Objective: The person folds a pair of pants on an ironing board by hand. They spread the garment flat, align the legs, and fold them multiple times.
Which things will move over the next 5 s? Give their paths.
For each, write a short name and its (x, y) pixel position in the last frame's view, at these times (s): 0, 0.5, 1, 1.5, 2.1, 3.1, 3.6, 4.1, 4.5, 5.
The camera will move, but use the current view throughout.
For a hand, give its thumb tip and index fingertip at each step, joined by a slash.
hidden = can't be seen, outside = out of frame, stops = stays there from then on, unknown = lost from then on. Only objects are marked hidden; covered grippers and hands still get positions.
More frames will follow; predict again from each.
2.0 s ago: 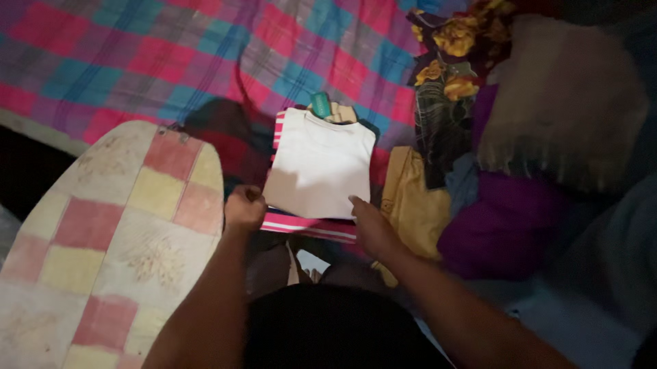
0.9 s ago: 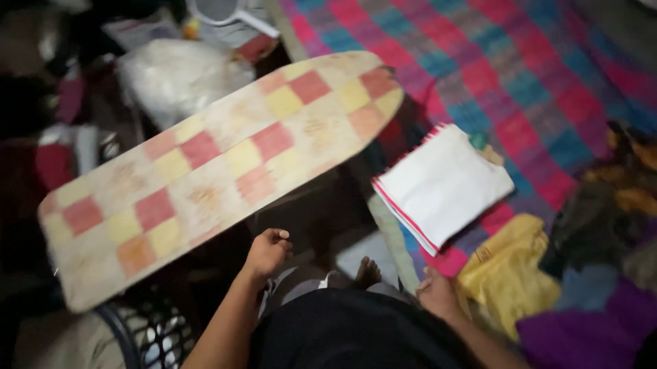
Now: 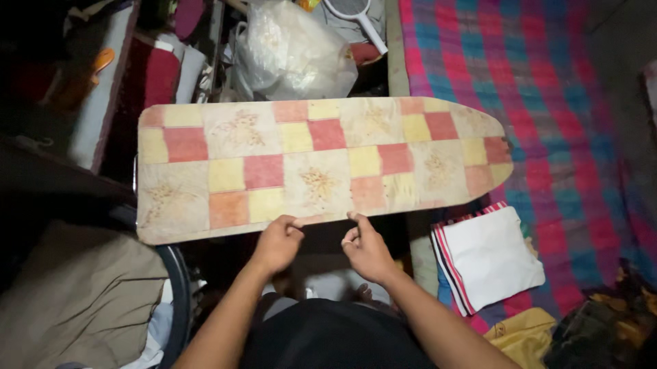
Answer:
left hand: (297, 233)/(297, 226) (276, 202)/(276, 197) (268, 202)/(262, 192) (269, 200)/(262, 188) (269, 198)/(265, 189) (270, 199)/(265, 192) (256, 205)/(255, 198) (221, 231)/(220, 223) (196, 258)/(194, 250) (201, 272)/(196, 265)
right hand: (347, 244)/(350, 217) (312, 216)/(306, 203) (316, 203)/(306, 193) (321, 201)/(309, 182) (322, 205)/(306, 185) (322, 207)/(307, 187) (321, 209)/(309, 196) (303, 178)/(299, 167) (271, 183)/(264, 160) (259, 201)/(245, 176)

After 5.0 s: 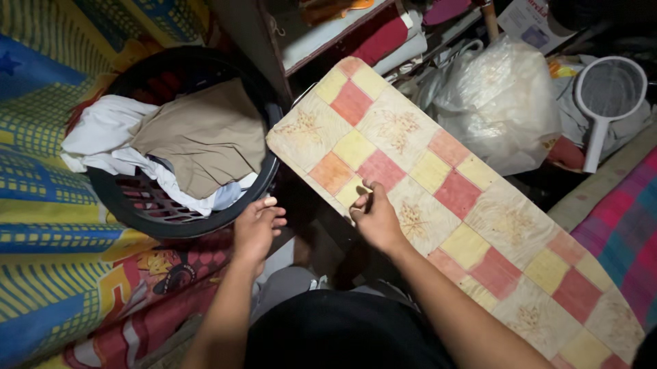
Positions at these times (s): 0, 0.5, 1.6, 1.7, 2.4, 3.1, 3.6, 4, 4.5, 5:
beige garment: (207, 139) (207, 139) (207, 139) (207, 139) (200, 135) (198, 132) (173, 128) (267, 229) (360, 302) outside
left hand: (273, 209)/(275, 202) (225, 189)/(228, 183) (130, 141)/(135, 138) (138, 138)/(141, 137) (148, 157)/(132, 141) (163, 141)/(160, 135) (259, 163)/(258, 146) (414, 337)/(432, 317) outside outside/(438, 362)
right hand: (354, 208)/(364, 183) (315, 197)/(337, 163) (219, 191)/(237, 163) (222, 187)/(238, 161) (232, 177)/(246, 157) (222, 167)/(233, 150) (290, 156)/(306, 128) (435, 303)/(455, 264) outside outside/(462, 348)

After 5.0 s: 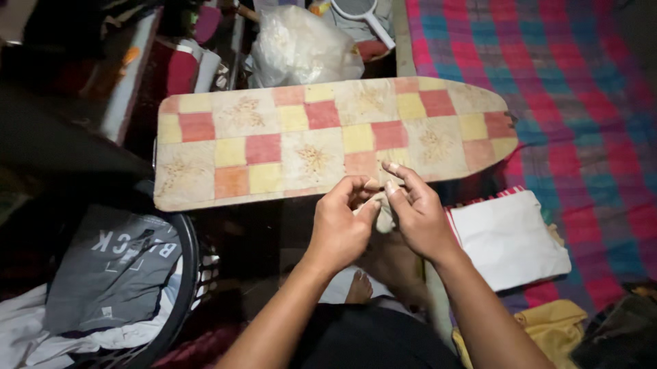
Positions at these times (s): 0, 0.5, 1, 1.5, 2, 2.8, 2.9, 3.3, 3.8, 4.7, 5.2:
beige garment: (392, 251) (257, 227) (306, 220) (325, 249) (315, 249) (309, 252) (310, 242) (312, 268) (303, 248) (317, 246) (317, 271)
left hand: (377, 204)/(373, 184) (325, 215)/(327, 179) (304, 217)/(308, 191) (319, 259)/(304, 199) (266, 252)/(267, 216) (238, 243)/(246, 223) (240, 219)/(243, 204) (250, 277)/(249, 262) (238, 200)/(226, 184) (255, 199)/(245, 190) (253, 254)/(242, 252)
right hand: (390, 187)/(382, 169) (341, 191)/(337, 180) (306, 189)/(301, 180) (311, 181)/(307, 182) (340, 176)/(333, 179) (372, 185)/(371, 185) (379, 169)/(378, 171) (372, 250)/(379, 256) (382, 181)/(389, 171) (391, 165)/(396, 167) (373, 221)/(379, 228)

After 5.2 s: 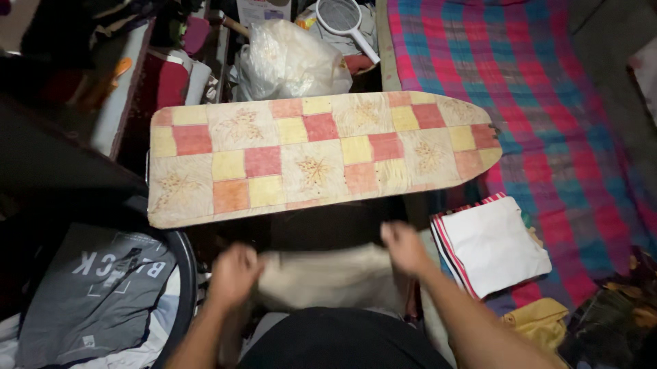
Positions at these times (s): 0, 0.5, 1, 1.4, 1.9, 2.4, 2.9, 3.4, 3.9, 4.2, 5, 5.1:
beige garment: (326, 279) (321, 266) (312, 242) (310, 265) (310, 244) (323, 278) (320, 261) (323, 242) (321, 271) (316, 237) (320, 240) (321, 248)
left hand: (264, 263)/(252, 262) (266, 284)/(256, 261) (249, 173)/(237, 162) (261, 316)/(252, 309) (243, 188)/(236, 186) (257, 255)/(251, 256) (261, 279)/(252, 275) (255, 176)/(243, 168) (262, 289)/(253, 281) (249, 162)/(237, 158) (252, 156)/(246, 150) (257, 177)/(248, 179)
right hand: (382, 227)/(387, 234) (385, 252)/(387, 259) (385, 155)/(386, 160) (377, 288)/(382, 291) (373, 165)/(380, 174) (379, 226)/(384, 238) (380, 260)/(384, 272) (379, 159)/(381, 168) (386, 269)/(389, 263) (389, 156)/(391, 158) (394, 144)/(399, 140) (391, 166)/(394, 170)

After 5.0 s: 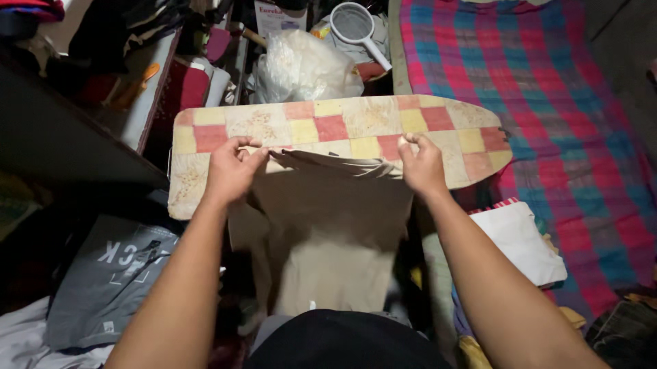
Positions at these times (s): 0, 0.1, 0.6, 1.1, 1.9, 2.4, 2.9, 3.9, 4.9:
beige garment: (328, 236) (330, 245) (330, 272) (331, 267) (328, 257) (326, 243) (328, 274) (336, 247) (341, 246)
left hand: (266, 153)/(259, 148) (269, 173)/(261, 176) (271, 239)/(264, 241) (279, 278)/(275, 273) (278, 282)/(263, 267) (268, 173)/(254, 169) (279, 282)/(260, 274) (281, 185)/(266, 178) (289, 191)/(280, 179)
right hand: (403, 142)/(407, 140) (400, 165)/(403, 169) (389, 232)/(393, 235) (391, 258)/(396, 265) (385, 268)/(392, 275) (394, 164)/(395, 171) (395, 275)/(397, 278) (401, 180)/(409, 169) (407, 197)/(410, 186)

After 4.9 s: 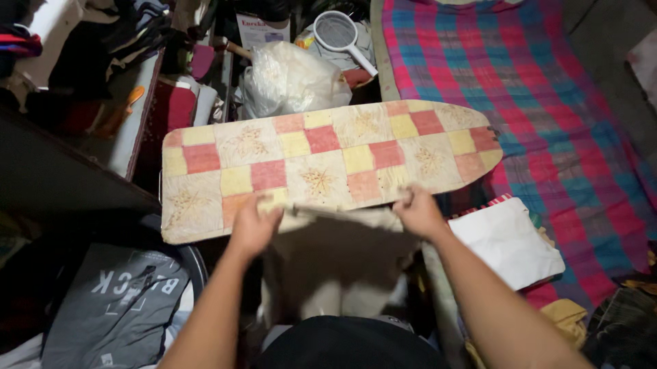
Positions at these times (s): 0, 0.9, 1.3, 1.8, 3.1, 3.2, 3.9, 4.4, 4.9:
beige garment: (337, 261) (335, 255) (334, 292) (330, 271) (338, 263) (331, 261) (337, 264) (333, 288) (327, 261)
left hand: (279, 211)/(269, 199) (278, 248)/(269, 239) (279, 283)/(272, 275) (278, 269)/(270, 258) (279, 207)/(267, 205) (279, 203)/(269, 201) (277, 207)/(266, 204) (277, 325)/(266, 320) (281, 210)/(272, 206)
right hand: (399, 205)/(400, 194) (399, 241)/(405, 218) (403, 270)/(407, 247) (402, 261)/(412, 231) (393, 205)/(401, 186) (395, 201)/(401, 182) (394, 207)/(402, 185) (402, 300)/(402, 282) (387, 204)/(393, 191)

